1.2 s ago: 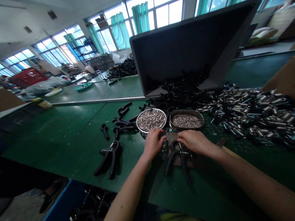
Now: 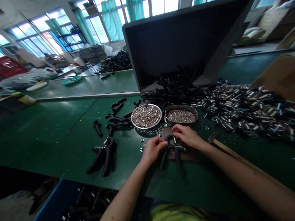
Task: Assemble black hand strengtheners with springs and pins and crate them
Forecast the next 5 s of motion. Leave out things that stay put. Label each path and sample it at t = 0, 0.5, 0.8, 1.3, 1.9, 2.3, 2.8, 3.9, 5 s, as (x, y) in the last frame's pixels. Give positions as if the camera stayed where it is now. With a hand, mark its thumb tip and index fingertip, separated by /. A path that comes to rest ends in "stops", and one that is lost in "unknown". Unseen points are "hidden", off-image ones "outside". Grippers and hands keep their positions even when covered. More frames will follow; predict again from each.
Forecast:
wooden-handled hammer: (235, 155) (235, 155) (222, 147) (201, 135) (204, 152) (206, 149) (220, 145) hidden hidden
left hand: (167, 142)/(165, 145) (172, 142)/(171, 144) (174, 145)/(172, 144) (177, 147)/(174, 147) (167, 151)/(166, 150) (167, 151)/(170, 144) (183, 159)/(182, 150) unknown
right hand: (175, 132)/(172, 132) (172, 136)/(170, 135) (196, 140)/(195, 135) (206, 142)/(197, 135) (209, 159)/(200, 150) (211, 158)/(204, 147) (194, 122)/(191, 123) (184, 132)/(183, 133) (184, 134)/(183, 133)

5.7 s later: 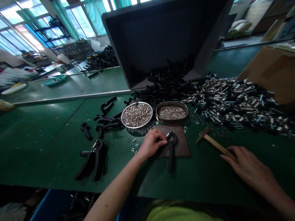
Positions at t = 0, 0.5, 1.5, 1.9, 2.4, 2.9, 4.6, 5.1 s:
wooden-handled hammer: (222, 149) (206, 130) (212, 144) (183, 147) (247, 164) stops
black hand strengthener: (168, 147) (169, 146) (167, 148) (165, 147) (89, 160) stops
left hand: (166, 142)/(165, 142) (167, 142)/(167, 142) (162, 151)/(159, 150) (163, 150)/(159, 148) (86, 159)/(84, 162) (138, 108)/(138, 106) (133, 139)/(131, 138) (143, 139)/(142, 136)
right hand: (223, 155)/(226, 153) (213, 143)/(206, 131) (210, 155)/(200, 138) (196, 153)/(186, 142) unknown

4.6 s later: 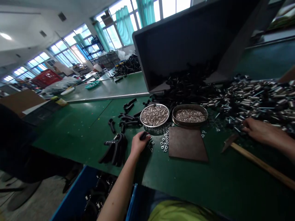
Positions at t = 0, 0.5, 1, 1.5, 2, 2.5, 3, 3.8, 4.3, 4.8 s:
black plastic slotted handle: (144, 136) (147, 136) (168, 152) (181, 153) (185, 152) (186, 162) (185, 155) (180, 156) (181, 156) (177, 152)
metal coil spring: hidden (218, 139) (190, 155) (195, 145) (194, 146) (194, 146) (189, 139) (186, 140) (176, 137) (172, 136)
adjustment screw with black knob: hidden hidden hidden hidden hidden hidden hidden hidden (193, 145) (186, 147)
left hand: (150, 136)/(148, 136) (160, 138)/(159, 134) (187, 156)/(183, 152) (195, 154)/(188, 154) (195, 151)/(192, 153) (193, 150)/(197, 159) (182, 136)/(193, 150) (177, 137)/(189, 151) (178, 139)/(181, 145) (177, 140)/(179, 143)
right hand: (241, 126)/(245, 126) (219, 137)/(218, 136) (191, 154)/(190, 152) (194, 147)/(193, 141) (194, 147)/(189, 145) (206, 129)/(204, 130) (194, 137)/(193, 140) (230, 115)/(224, 117) (196, 147)/(189, 145) (188, 146)/(184, 142)

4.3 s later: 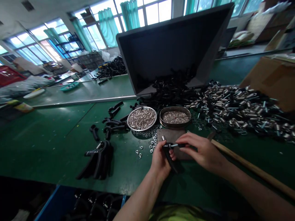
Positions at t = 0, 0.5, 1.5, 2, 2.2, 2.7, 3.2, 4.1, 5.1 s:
black plastic slotted handle: (169, 157) (166, 154) (167, 150) (168, 149) (168, 149) (168, 150) (167, 150) (170, 151) (164, 154)
metal coil spring: (164, 139) (160, 139) (167, 140) (170, 140) (170, 140) (171, 140) (171, 140) (171, 140) (167, 136)
adjustment screw with black knob: (180, 145) (173, 148) (170, 148) (171, 147) (171, 147) (171, 149) (170, 149) (172, 151) (161, 141)
left hand: (166, 141)/(169, 147) (165, 142)/(167, 145) (175, 158)/(167, 146) (176, 158)/(167, 145) (176, 158)/(167, 145) (176, 158)/(167, 144) (175, 157)/(167, 146) (175, 159)/(169, 141) (157, 137)/(165, 143)
right hand: (183, 147)/(176, 146) (175, 147)/(172, 143) (148, 123)/(149, 124) (145, 124)/(147, 122) (146, 125)/(146, 124) (148, 121)/(147, 121) (171, 140)/(165, 137) (177, 119)/(177, 118) (171, 141)/(172, 143)

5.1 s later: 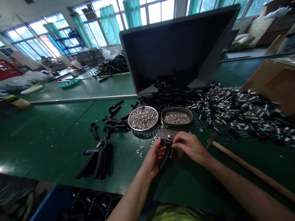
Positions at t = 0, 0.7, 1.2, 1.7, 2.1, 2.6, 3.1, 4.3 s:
wooden-handled hammer: (240, 160) (240, 160) (209, 137) (191, 148) (234, 160) stops
black plastic slotted handle: (166, 155) (171, 152) (171, 151) (172, 152) (171, 148) (186, 160) (183, 165) (181, 171)
black plastic hooked handle: hidden hidden hidden hidden (115, 128) (115, 127) (155, 145) (165, 156)
metal coil spring: (169, 137) (178, 144) (178, 143) (176, 140) (175, 137) (176, 138) (178, 140) (176, 148)
adjustment screw with black knob: (163, 142) (175, 152) (175, 151) (176, 152) (179, 147) (190, 148) (194, 149) hidden
left hand: (159, 137)/(167, 144) (179, 162)/(172, 146) (179, 161)/(171, 146) (179, 161)/(171, 147) (186, 154)/(171, 142) (118, 121)/(116, 123) (165, 147)/(163, 143) (182, 168)/(165, 140)
right hand: (173, 142)/(174, 144) (202, 145)/(201, 140) (208, 146)/(199, 135) (197, 153)/(189, 146) (199, 153)/(197, 140) (184, 147)/(181, 145) (184, 144)/(180, 144) (171, 149)/(172, 154)

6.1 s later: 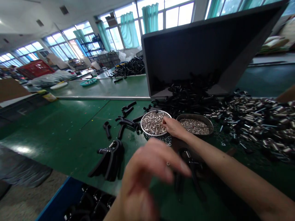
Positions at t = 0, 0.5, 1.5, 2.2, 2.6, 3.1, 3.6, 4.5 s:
wooden-handled hammer: (233, 152) (233, 152) (256, 178) (236, 169) (221, 178) (248, 165) (242, 166) (242, 166)
black plastic slotted handle: (195, 176) (195, 176) (197, 180) (196, 180) (194, 181) (179, 162) (181, 164) (179, 165)
black plastic hooked handle: (177, 172) (177, 172) (182, 155) (180, 161) (180, 161) (190, 166) (197, 173) (195, 173)
adjustment screw with black knob: (199, 165) (199, 165) (202, 166) (202, 166) (188, 161) (173, 156) (177, 159) (178, 152)
left hand: (155, 151)/(155, 144) (157, 125)/(158, 126) (189, 161)/(188, 162) (185, 168)/(182, 157) (182, 169)/(179, 166) (191, 166)/(189, 158) (192, 162)/(190, 154) (191, 125)/(190, 125)
right hand: (164, 125)/(162, 124) (194, 146)/(190, 147) (241, 173)/(249, 174) (233, 171)/(222, 164) (219, 182)/(205, 165) (248, 173)/(240, 165) (195, 134)/(194, 132) (199, 147)/(197, 147)

